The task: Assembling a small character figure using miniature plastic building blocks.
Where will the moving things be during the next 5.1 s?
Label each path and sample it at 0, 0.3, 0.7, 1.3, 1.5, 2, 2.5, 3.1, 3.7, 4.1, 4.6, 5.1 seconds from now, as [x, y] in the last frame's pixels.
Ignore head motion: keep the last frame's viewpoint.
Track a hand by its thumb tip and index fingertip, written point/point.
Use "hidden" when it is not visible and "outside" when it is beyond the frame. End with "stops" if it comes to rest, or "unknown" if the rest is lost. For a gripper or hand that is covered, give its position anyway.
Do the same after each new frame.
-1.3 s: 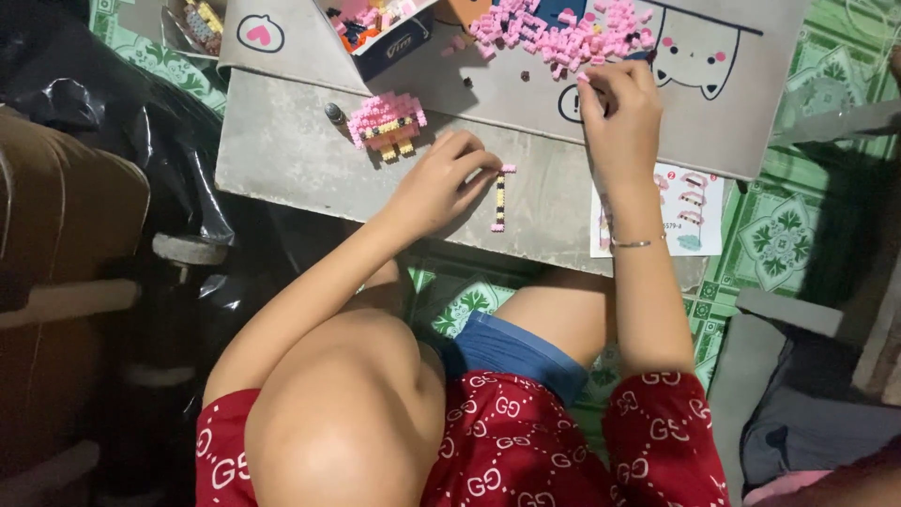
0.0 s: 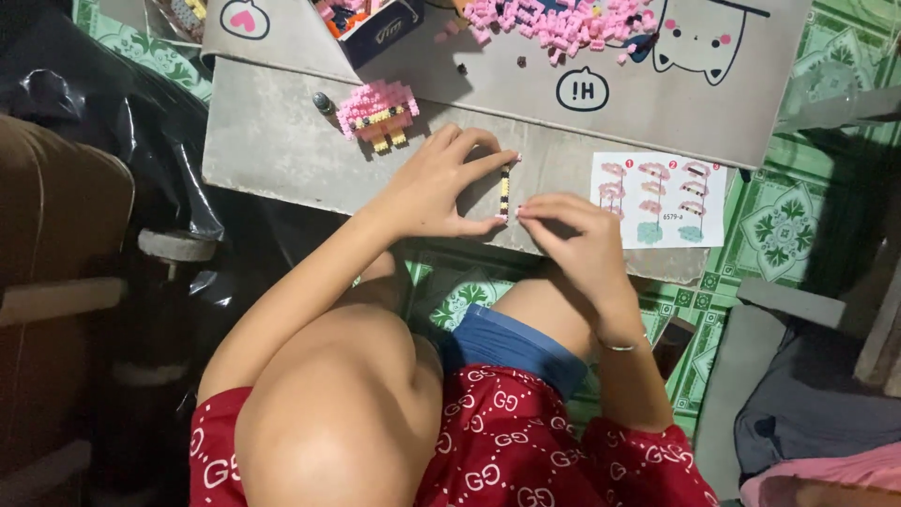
small pink block: [520, 211] [521, 213] [511, 214] [510, 214] [508, 216] [525, 209] [533, 202] [536, 201] [539, 189] stops
left hand: [502, 226]/[513, 157] [504, 222]/[514, 155] [503, 220]/[513, 153] [503, 221]/[512, 154] [505, 221]/[512, 156] [511, 222]/[496, 156] [509, 191]/[508, 167] [503, 181]/[501, 170] [500, 183]/[496, 174] [499, 185]/[498, 174] [439, 322]/[440, 326] [412, 287]/[404, 304]
right hand: [522, 220]/[519, 215] [524, 219]/[520, 211] [517, 219]/[515, 218] [517, 221]/[514, 222] [521, 223]/[514, 224] [521, 352]/[507, 356] [513, 360]/[504, 331] [598, 272]/[632, 265] [485, 318]/[480, 316] [509, 209]/[521, 179] [622, 64]/[631, 32] [584, 90]/[579, 92]

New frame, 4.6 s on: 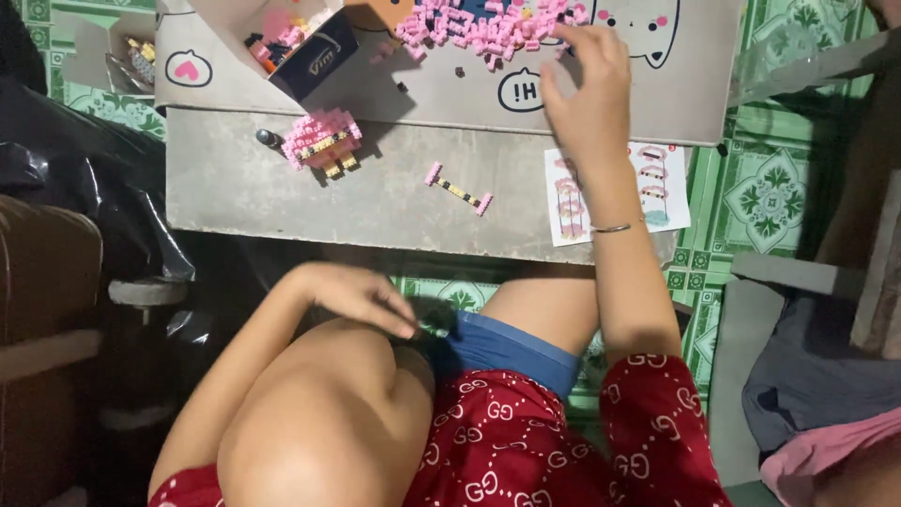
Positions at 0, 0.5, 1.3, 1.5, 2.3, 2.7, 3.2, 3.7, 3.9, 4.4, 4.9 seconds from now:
yellow and black block strip with pink ends: [458, 190] [458, 190] [467, 165] [465, 168] [474, 170] [475, 177] [475, 176] [473, 176] stops
small pink block: hidden hidden [516, 200] [516, 199] [512, 226] [479, 208] [458, 198] stops
left hand: [406, 336]/[413, 339] [384, 304]/[381, 321] [462, 207]/[468, 196] [447, 202]/[459, 198] [444, 197]/[451, 191] [450, 201]/[452, 177] [447, 199]/[446, 175] stops
right hand: [550, 63]/[553, 32] [515, 94]/[509, 96] [526, 211]/[516, 203] [521, 210]/[513, 203] [516, 235]/[509, 224] [482, 216]/[476, 203] [463, 201]/[458, 192] [459, 204]/[453, 193] [458, 201]/[453, 192] [457, 203]/[456, 201] [488, 111]/[486, 71]

